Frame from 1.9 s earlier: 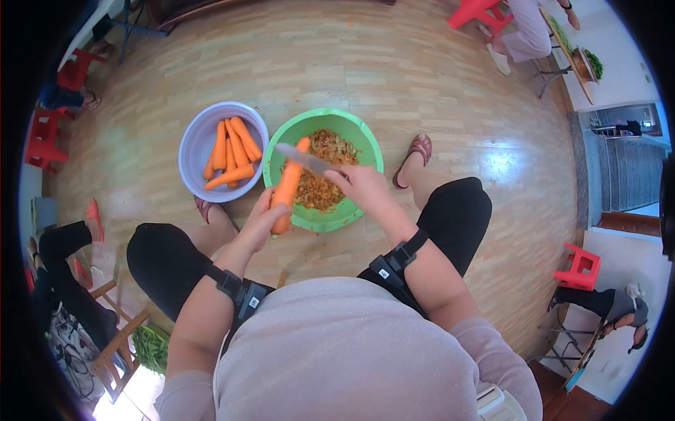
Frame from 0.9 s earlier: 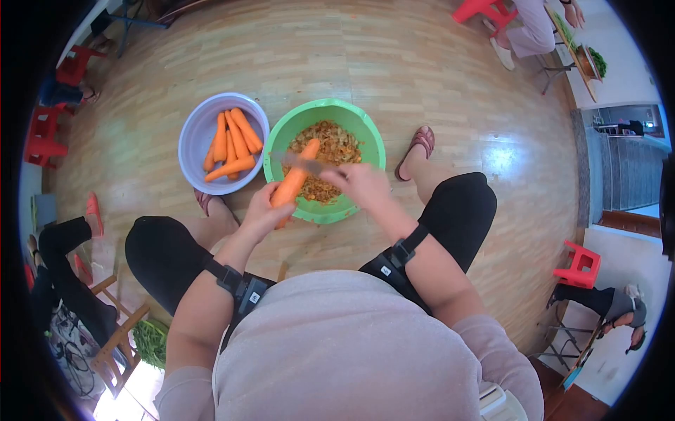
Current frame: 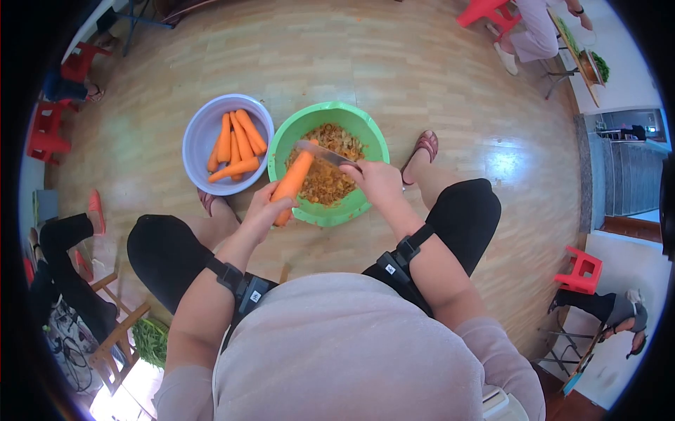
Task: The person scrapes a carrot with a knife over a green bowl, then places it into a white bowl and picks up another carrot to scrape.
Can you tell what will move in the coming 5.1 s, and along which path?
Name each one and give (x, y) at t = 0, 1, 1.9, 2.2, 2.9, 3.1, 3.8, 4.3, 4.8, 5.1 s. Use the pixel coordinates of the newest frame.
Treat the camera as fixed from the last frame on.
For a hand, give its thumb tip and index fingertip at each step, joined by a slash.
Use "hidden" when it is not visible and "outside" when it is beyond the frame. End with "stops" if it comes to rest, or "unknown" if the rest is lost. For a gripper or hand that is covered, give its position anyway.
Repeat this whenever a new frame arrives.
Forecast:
large orange carrot: (294, 180) (292, 169) (298, 183) (302, 186) (302, 186) (307, 184) stops
kitchen knife: (330, 157) (307, 176) (304, 175) (313, 168) (307, 170) (341, 147) (348, 149) (344, 142) (347, 142) (348, 137)
left hand: (293, 201)/(293, 188) (297, 198)/(290, 184) (300, 199)/(293, 184) (303, 204)/(297, 187) (300, 203)/(296, 189) (302, 202)/(301, 188) (304, 214)/(301, 189) (294, 201)/(297, 186) stops
right hand: (341, 172)/(356, 176) (323, 187)/(337, 188) (323, 186)/(332, 191) (326, 180)/(339, 185) (322, 186)/(336, 188) (349, 161)/(362, 170) (358, 163)/(369, 171) (353, 159)/(363, 168) (356, 157)/(367, 169) (362, 152)/(371, 166)

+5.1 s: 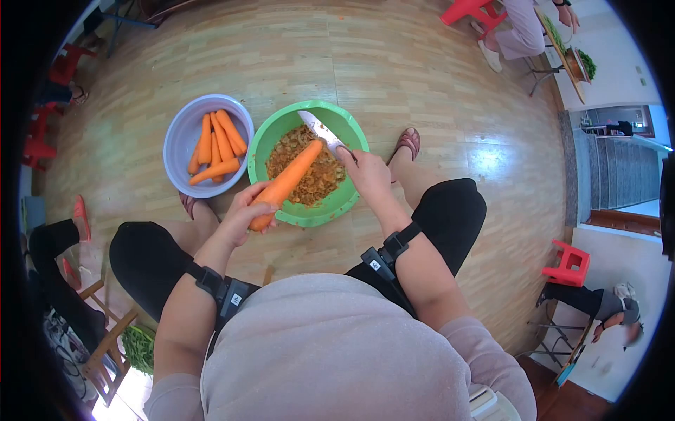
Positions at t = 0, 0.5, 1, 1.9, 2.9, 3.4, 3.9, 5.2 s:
kitchen knife: (327, 136) (321, 135) (322, 131) (330, 130) (295, 160) (280, 175) (272, 190) (270, 187)
left hand: (273, 207)/(276, 186) (275, 207)/(277, 184) (267, 198)/(276, 185) (263, 198)/(279, 190) (282, 210)/(279, 191) stops
right hand: (341, 151)/(351, 165) (336, 148)/(347, 162) (339, 148)/(349, 162) (341, 147)/(348, 160) (308, 177)/(319, 181) (297, 191)/(311, 196) (290, 200)/(305, 202) (292, 194)/(306, 197)

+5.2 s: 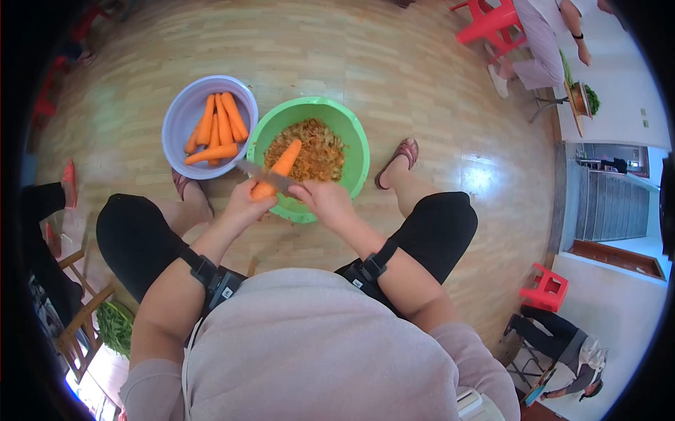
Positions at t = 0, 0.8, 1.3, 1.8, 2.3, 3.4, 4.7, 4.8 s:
kitchen knife: (271, 178) (317, 151) (282, 165) (270, 179) (313, 139) (323, 140) (278, 165) (270, 178)
right hand: (293, 188)/(305, 193) (326, 164)/(337, 174) (302, 179)/(315, 185) (290, 191)/(303, 195) (326, 160)/(339, 170) (334, 158)/(344, 166) (299, 180)/(315, 186) (290, 189)/(306, 191)

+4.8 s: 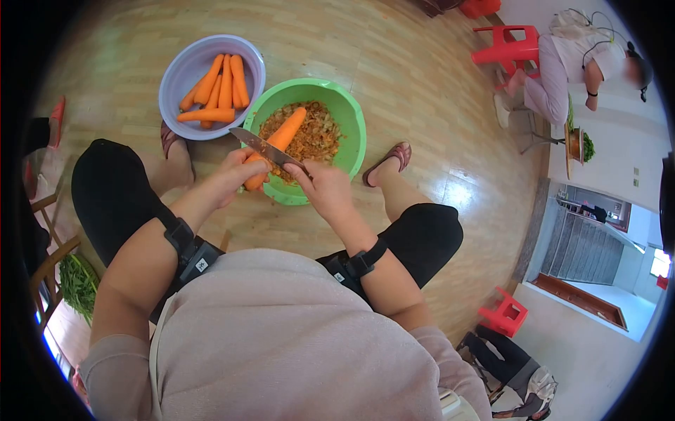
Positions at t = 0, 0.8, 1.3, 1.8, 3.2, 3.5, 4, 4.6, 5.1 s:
large orange carrot: (273, 146) (273, 147) (277, 149) (276, 152) (273, 146) (276, 156) (280, 157) stops
kitchen knife: (270, 152) (289, 140) (277, 148) (302, 136) (275, 151) (320, 135) (325, 134) (316, 126) (320, 129)
left hand: (267, 167)/(270, 155) (265, 170)/(268, 155) (264, 172)/(269, 154) (266, 173)/(271, 156) (262, 178)/(262, 151) (263, 186)/(268, 160) stops
right hand: (289, 167)/(303, 173) (303, 159)/(314, 166) (296, 162)/(308, 170) (315, 151)/(327, 162) (291, 167)/(304, 175) (326, 152)/(338, 165) (333, 151)/(342, 164) (327, 146)/(333, 156) (331, 145)/(335, 155)

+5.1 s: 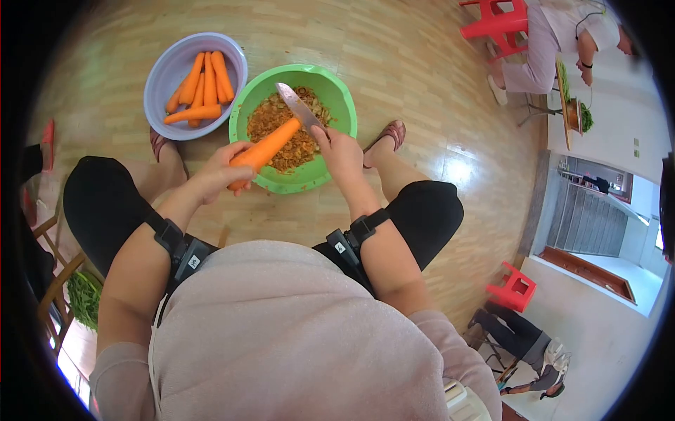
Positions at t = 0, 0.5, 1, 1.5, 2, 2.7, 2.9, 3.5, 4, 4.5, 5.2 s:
large orange carrot: (265, 149) (264, 151) (272, 146) (262, 145) (261, 141) (260, 139) (262, 139) (264, 141) (258, 143) (263, 140) (256, 131)
kitchen knife: (305, 114) (302, 106) (322, 100) (297, 111) (284, 121) (255, 146) (272, 126) (277, 124) (269, 128) (277, 125) (255, 146)
right hand: (317, 128)/(323, 138) (317, 125)/(322, 135) (328, 120)/(335, 135) (310, 128)/(315, 135) (298, 139)/(310, 149) (274, 155)/(292, 163) (289, 143)/(304, 152) (292, 141)/(308, 151) (287, 143)/(299, 152) (290, 142)/(306, 153) (273, 157)/(290, 164)

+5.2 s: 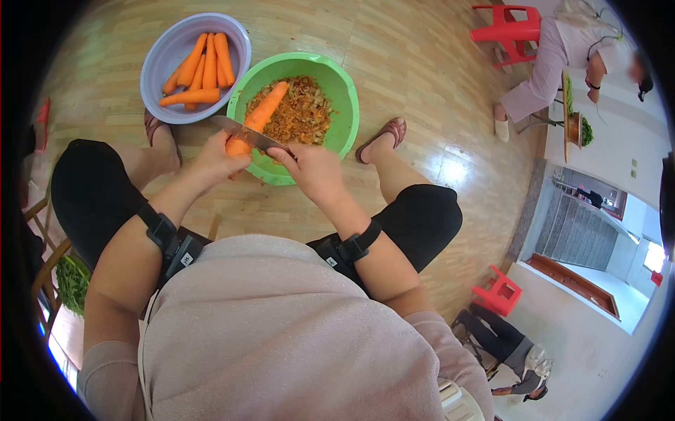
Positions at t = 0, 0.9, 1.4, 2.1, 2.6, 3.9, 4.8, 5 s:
large orange carrot: (256, 121) (265, 130) (260, 134) (266, 132) (268, 135) (261, 127) (258, 117) (259, 119)
kitchen knife: (254, 138) (317, 108) (301, 109) (315, 104) (322, 107) (282, 111) (263, 128) (261, 129)
left hand: (248, 159)/(246, 134) (249, 169)/(254, 142) (249, 166)/(253, 142) (250, 171)/(253, 142) (257, 168)/(259, 146) (258, 165)/(256, 146) (250, 156)/(250, 135) (250, 161)/(251, 138)
right hand: (274, 151)/(290, 159) (325, 127)/(337, 140) (310, 131)/(324, 142) (328, 125)/(339, 137) (331, 125)/(341, 136) (297, 135)/(300, 137) (279, 147)/(294, 154) (278, 147)/(289, 150)

